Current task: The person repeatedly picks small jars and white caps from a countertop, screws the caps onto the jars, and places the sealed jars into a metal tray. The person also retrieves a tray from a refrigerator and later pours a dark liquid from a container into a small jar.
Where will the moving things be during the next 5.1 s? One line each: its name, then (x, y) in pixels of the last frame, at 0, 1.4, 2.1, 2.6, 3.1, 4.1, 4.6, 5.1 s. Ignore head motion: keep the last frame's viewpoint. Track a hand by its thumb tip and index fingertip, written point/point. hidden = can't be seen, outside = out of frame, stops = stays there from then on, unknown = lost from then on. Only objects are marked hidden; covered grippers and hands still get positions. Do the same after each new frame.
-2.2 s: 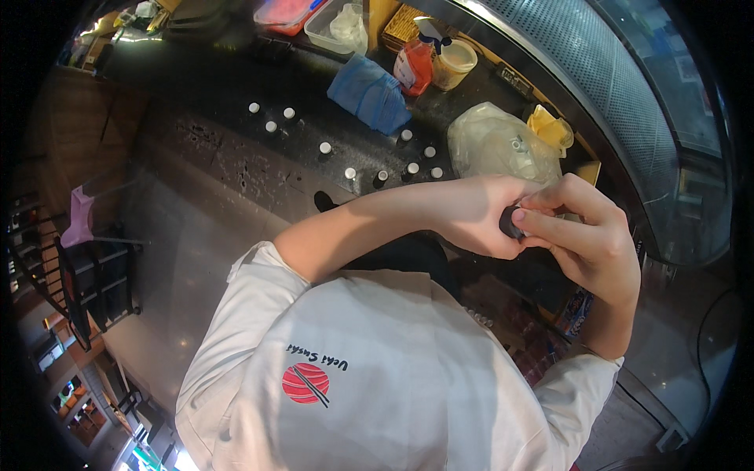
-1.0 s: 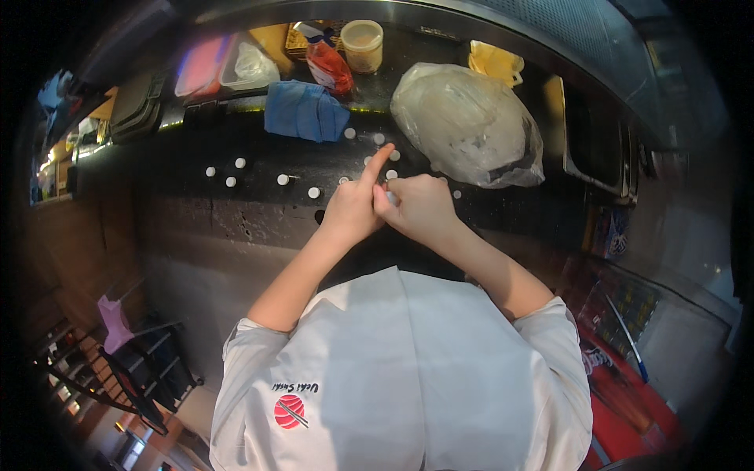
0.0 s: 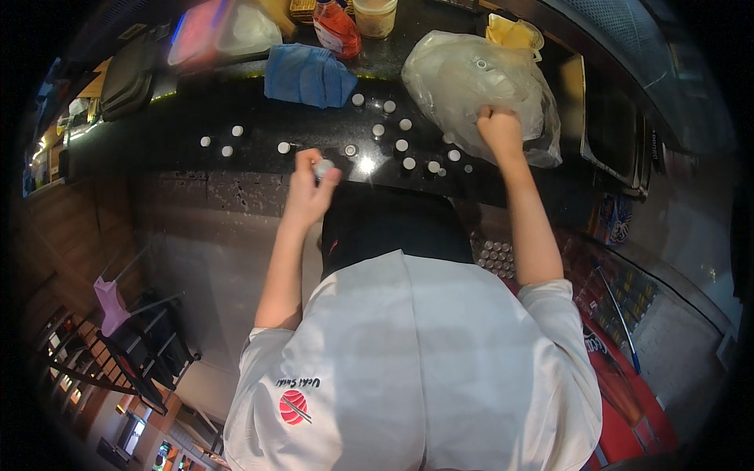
small dark sauce jar: (323, 171) (249, 152) stops
small dark sauce jar: (351, 151) (351, 151) (359, 151) (327, 173) (214, 253) (145, 302) (120, 271) hidden
white screw cap: (324, 168) (249, 151) stops
white screw cap: hidden (433, 224) (445, 197) (330, 167) (205, 256) hidden hidden hidden
left hand: (339, 168)/(319, 161) (293, 142)/(296, 131) (369, 158)/(362, 142) (338, 183)/(335, 165) (236, 244)/(220, 224) (148, 293)/(123, 286) (124, 272)/(101, 266) (128, 284)/(111, 266)
right hand: (480, 106)/(487, 114) (436, 223)/(429, 218) (448, 204)/(437, 186) (344, 172)/(323, 154) (214, 255)/(198, 250) (139, 315)/(140, 296) (118, 277)/(118, 265) (115, 296)/(113, 288)

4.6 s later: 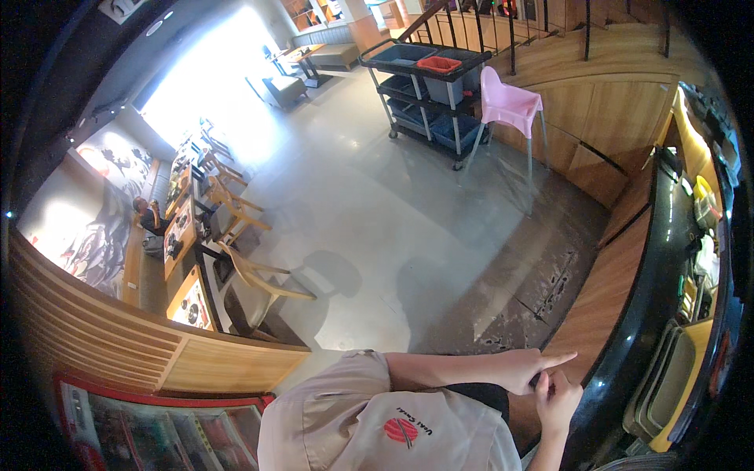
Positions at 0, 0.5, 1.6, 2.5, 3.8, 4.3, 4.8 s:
small dark sauce jar: (540, 380) hidden outside outside hidden hidden hidden
glass refrigerator door: hidden hidden (192, 438) (192, 438) (185, 367) (212, 355) (215, 352)
left hand: (533, 385)/(575, 350) (525, 335)/(564, 316) outside outside outside outside outside
right hand: (538, 377)/(547, 380) (535, 321)/(543, 322) outside outside (221, 406)/(221, 403) (225, 370)/(233, 371) (216, 354)/(221, 355)

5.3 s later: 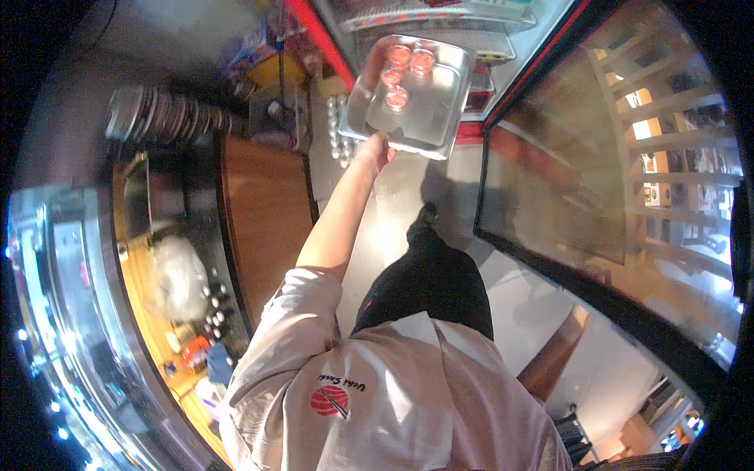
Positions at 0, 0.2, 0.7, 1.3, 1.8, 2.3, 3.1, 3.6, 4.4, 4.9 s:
steel tray: (409, 97) (375, 187) (273, 318) (274, 348) (299, 367) (320, 422) (312, 433) (298, 423) (292, 421) (289, 422)
glass refrigerator door: (595, 188) (587, 181) (492, 175) (435, 37) (239, 341) stops
small dark sauce jar: (263, 401) (263, 401) (263, 401) (263, 401) (263, 401) (263, 401) (263, 401) (266, 383) (272, 400) (247, 406)
lidded cup of pink ginger: (397, 98) (376, 169) (292, 277) (295, 327) (320, 348) (331, 395) (324, 434) (307, 423) (295, 417) (291, 416)
left hand: (386, 134)/(389, 135) (363, 222)/(366, 225) (309, 347)/(314, 344) (317, 373)/(324, 368) (344, 383)/(348, 378) (361, 423)/(362, 417) (338, 440)/(340, 436) (322, 435)/(325, 429) (325, 441)/(335, 432) (329, 442)/(328, 434)
right hand: (605, 278)/(599, 270) (604, 267)/(603, 252) (471, 179)/(478, 187) (343, 36)/(372, 21) (274, 342)/(272, 339) (318, 418)/(321, 412) (264, 403)/(246, 404) (267, 386)/(262, 382) (273, 400)/(265, 400) (252, 408)/(247, 405)

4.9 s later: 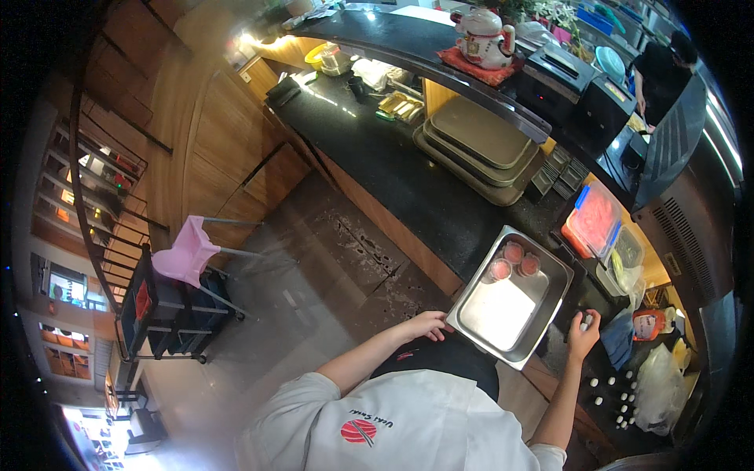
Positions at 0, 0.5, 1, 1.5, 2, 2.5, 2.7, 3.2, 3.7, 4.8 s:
small dark sauce jar: (586, 321) (469, 312) (470, 313) hidden hidden hidden hidden hidden hidden hidden
bunch of white-capped jars: (628, 421) (628, 421) (628, 421) (628, 421) (628, 421) (628, 414) (630, 408) (635, 414) (586, 367) (492, 336)
left hand: (445, 325)/(451, 322) (454, 316)/(458, 318) (441, 304)/(453, 318) (414, 325)/(415, 329) (461, 361)/(461, 363) (460, 381)/(460, 382) (495, 373)/(491, 379) (484, 291)/(478, 280) (508, 303)/(511, 291) (482, 316)/(480, 310)
right hand: (577, 314)/(584, 312) (464, 318)/(470, 305) (471, 315)/(477, 304) (548, 352)/(548, 342) (622, 429)/(628, 428) (625, 411)/(631, 414) (626, 406)/(633, 408) (634, 409)/(636, 414) (581, 367)/(588, 359) (593, 382)/(593, 375)

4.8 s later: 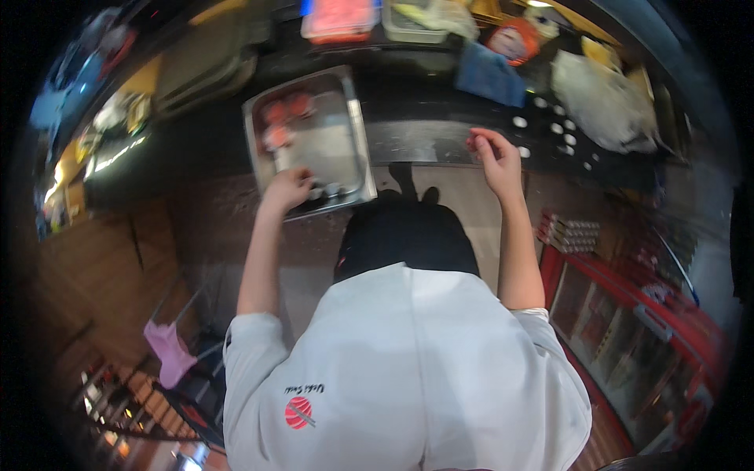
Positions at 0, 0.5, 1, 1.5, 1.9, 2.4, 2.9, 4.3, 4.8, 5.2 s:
bunch of white-capped jars: (564, 131) (564, 131) (564, 131) (558, 126) (554, 123) (558, 130) (581, 133) (342, 177) (334, 183) (346, 182)
left hand: (310, 180)/(309, 175) (309, 166)/(302, 169) (300, 180)/(296, 178) (290, 187)/(286, 184) (292, 197)/(288, 192) (288, 204)/(286, 198) (280, 208)/(279, 199) (288, 207)/(281, 199) (305, 194)/(305, 183) (339, 188)/(339, 175)
right hand: (478, 142)/(473, 135) (558, 148)/(572, 152) (546, 153)/(562, 150) (544, 117)/(554, 102) (549, 126)/(552, 118) (551, 127)/(561, 119) (569, 121)/(581, 125) (331, 164)/(336, 164) (329, 179)/(331, 173) (505, 124)/(503, 111)

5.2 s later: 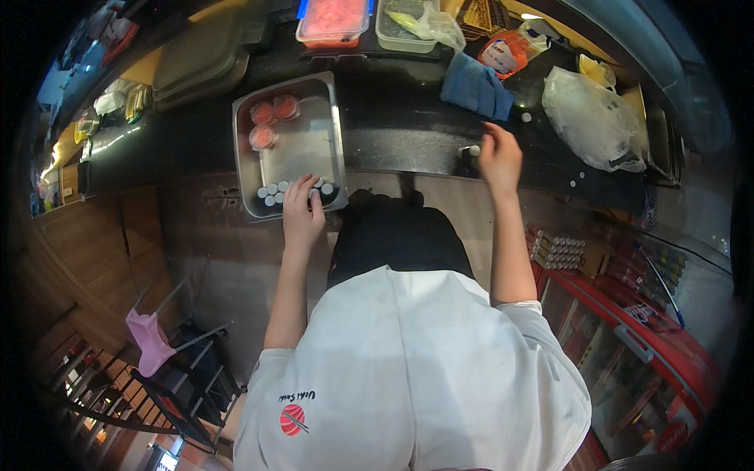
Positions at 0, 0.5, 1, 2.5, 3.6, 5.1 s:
small dark sauce jar: (525, 118) (507, 123) (491, 142) (286, 162) hidden hidden
left hand: (315, 193)/(316, 180) (384, 199)/(398, 178) (426, 180)/(437, 161) (271, 180)/(274, 177) (264, 195)/(274, 195) (271, 169)/(282, 158)
right hand: (486, 136)/(485, 123) (506, 127)/(503, 116) (486, 143)/(487, 134) (283, 174)/(286, 157) (290, 165)/(290, 162) (457, 241)/(452, 235)

